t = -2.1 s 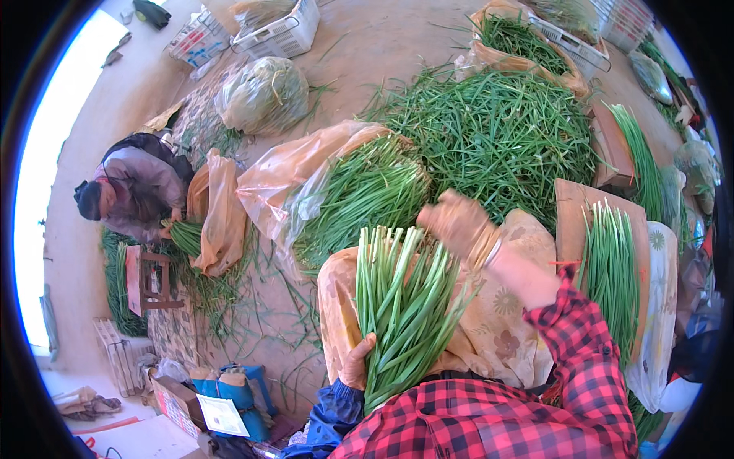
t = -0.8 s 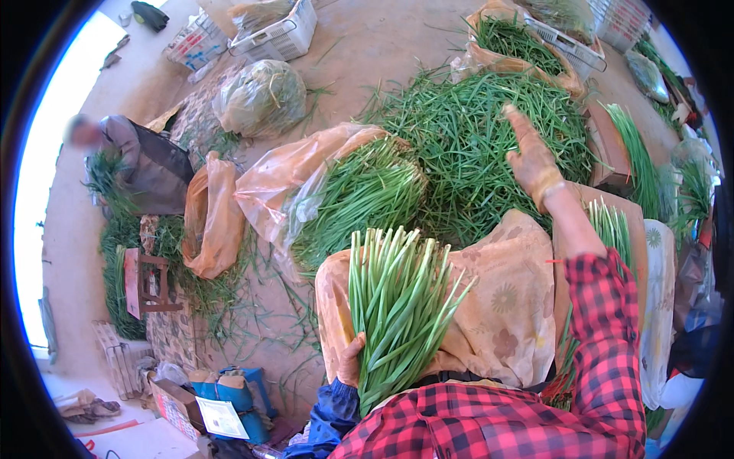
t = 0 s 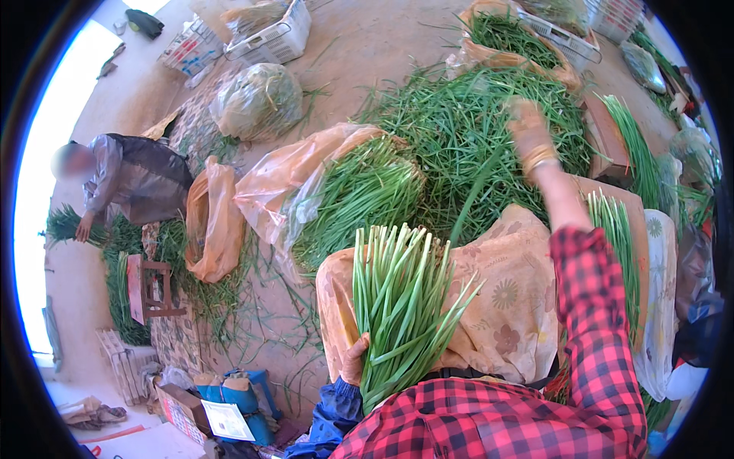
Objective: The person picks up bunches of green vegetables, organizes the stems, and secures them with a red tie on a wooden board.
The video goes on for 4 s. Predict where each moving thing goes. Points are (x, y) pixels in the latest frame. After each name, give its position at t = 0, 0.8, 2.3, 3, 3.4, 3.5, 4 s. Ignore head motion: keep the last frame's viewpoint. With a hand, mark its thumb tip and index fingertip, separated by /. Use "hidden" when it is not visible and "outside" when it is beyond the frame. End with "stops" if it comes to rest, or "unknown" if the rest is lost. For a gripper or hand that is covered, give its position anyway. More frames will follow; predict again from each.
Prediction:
bunch of trimmed green chives: (398, 312) (393, 290) (490, 154) (402, 216) (355, 211) (350, 219) (347, 214)
left hand: (363, 335)/(366, 321) (379, 282)/(356, 246) (413, 260)/(436, 262) (410, 282)/(434, 278) (382, 299)/(382, 276) (375, 302)/(372, 276) (363, 299)/(362, 283)
right hand: (507, 133)/(510, 126) (421, 238)/(399, 212) (458, 146)/(460, 124) (414, 323)/(390, 319) (423, 246)/(414, 239) (406, 232)/(400, 220) (452, 201)/(442, 206)

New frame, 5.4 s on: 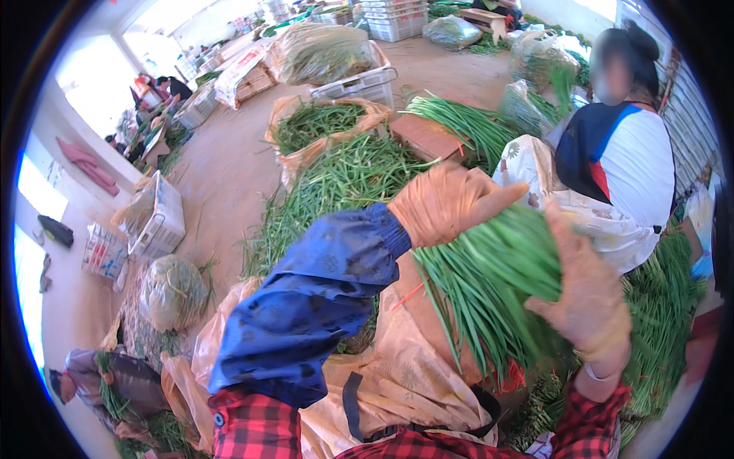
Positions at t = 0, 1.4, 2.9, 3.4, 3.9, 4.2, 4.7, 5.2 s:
bunch of trimmed green chives: (510, 252) (492, 281) (505, 278) (498, 280) (501, 278) (501, 278) (494, 267) (494, 262)
red plastic tie: (407, 297) (436, 324) (432, 314) (482, 241) (487, 243) (482, 248) (473, 239) (489, 250)
left hand: (474, 204)/(520, 183) (459, 271)/(485, 238) (417, 307)/(437, 304) (423, 299)/(433, 294) (478, 251)/(474, 257) (479, 253)/(474, 258) (477, 249)/(475, 251) (491, 269)/(490, 251)
right hand: (536, 297)/(559, 202) (475, 241)/(478, 245) (486, 240)/(486, 230) (485, 242)/(488, 224) (485, 240)/(480, 236) (482, 246)/(473, 238) (484, 236)/(476, 234) (499, 233)/(493, 230)

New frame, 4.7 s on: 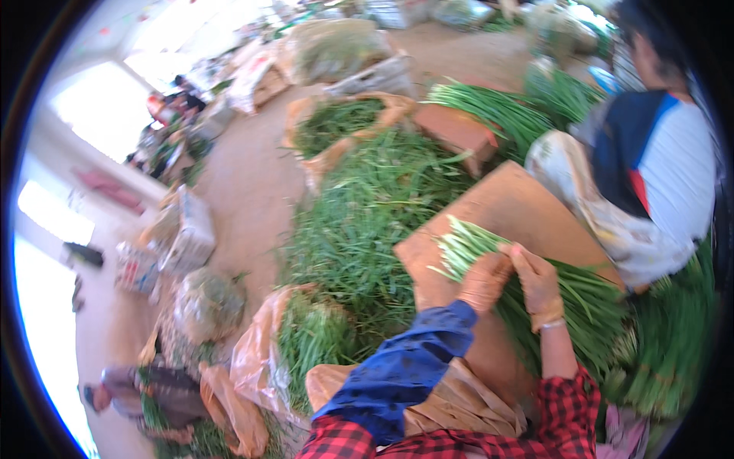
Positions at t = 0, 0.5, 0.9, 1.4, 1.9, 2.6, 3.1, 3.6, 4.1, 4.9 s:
bunch of trimmed green chives: (528, 285) (516, 292) (524, 287) (525, 296) (526, 322) (515, 214) (521, 272) (536, 258) (544, 241) (584, 264)
red plastic tie: (506, 255) (518, 275) (506, 274) hidden hidden (476, 277) (501, 284) hidden hidden (501, 304)
left hand: (510, 264)/(508, 265) (525, 287)/(524, 267) (495, 295)/(500, 290) (513, 266)/(523, 253) (538, 276)/(533, 255) (496, 201)/(501, 193) (498, 303)/(496, 251) (494, 282)/(489, 228) (491, 275)/(489, 228) (477, 285)/(476, 226)
right hand: (518, 253)/(509, 249) (533, 249)/(527, 246) (520, 290)/(497, 313) (481, 320)/(472, 317) (499, 331)/(493, 327) (510, 300)/(512, 301) (524, 291)/(512, 303) (512, 222)/(503, 244) (486, 276)/(487, 290) (478, 334)/(474, 337)

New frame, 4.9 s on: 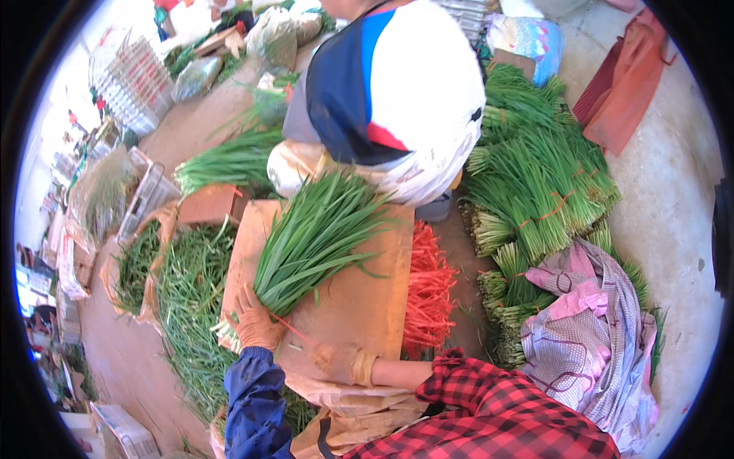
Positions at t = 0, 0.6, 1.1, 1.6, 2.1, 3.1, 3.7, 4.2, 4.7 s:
bunch of trimmed green chives: (304, 252) (340, 291) (590, 140) (538, 188) (523, 199) (523, 199) (523, 199) hidden hidden
red plastic tie: (292, 329) (300, 333) (458, 262) (556, 204) (541, 224) (541, 224) hidden hidden hidden
red plastic tie: hidden hidden hidden hidden hidden hidden (332, 341) (281, 315) (281, 315)
left hand: (286, 322)/(243, 284) (311, 362)/(278, 319) (274, 351)/(253, 306) (226, 399)/(215, 379) (240, 410)/(229, 390) (229, 441)/(220, 427) outside outside outside
right hand: (313, 357)/(319, 358) (308, 330)/(301, 329) (557, 218)/(549, 187) (537, 243)/(539, 233) (466, 280)/(468, 280) (544, 250)/(540, 243) (320, 264)/(324, 260) (294, 201)/(295, 192) (316, 231)/(315, 228)

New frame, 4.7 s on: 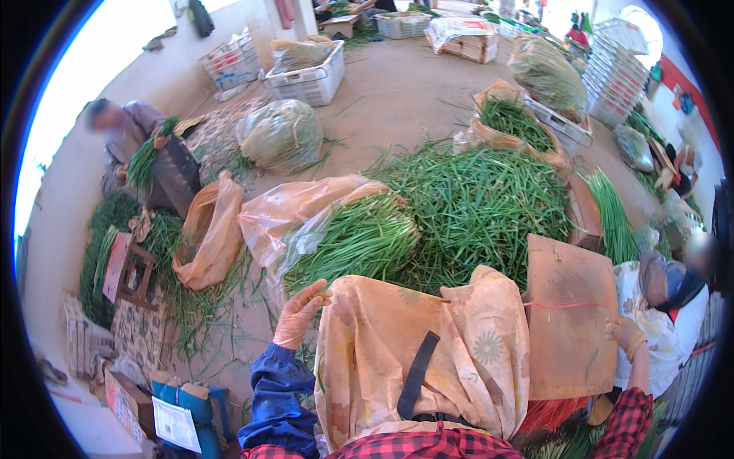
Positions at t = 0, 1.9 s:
left hand: (318, 300)/(320, 284) (401, 289)/(400, 267)
right hand: (606, 326)/(603, 324) (424, 275)/(406, 268)

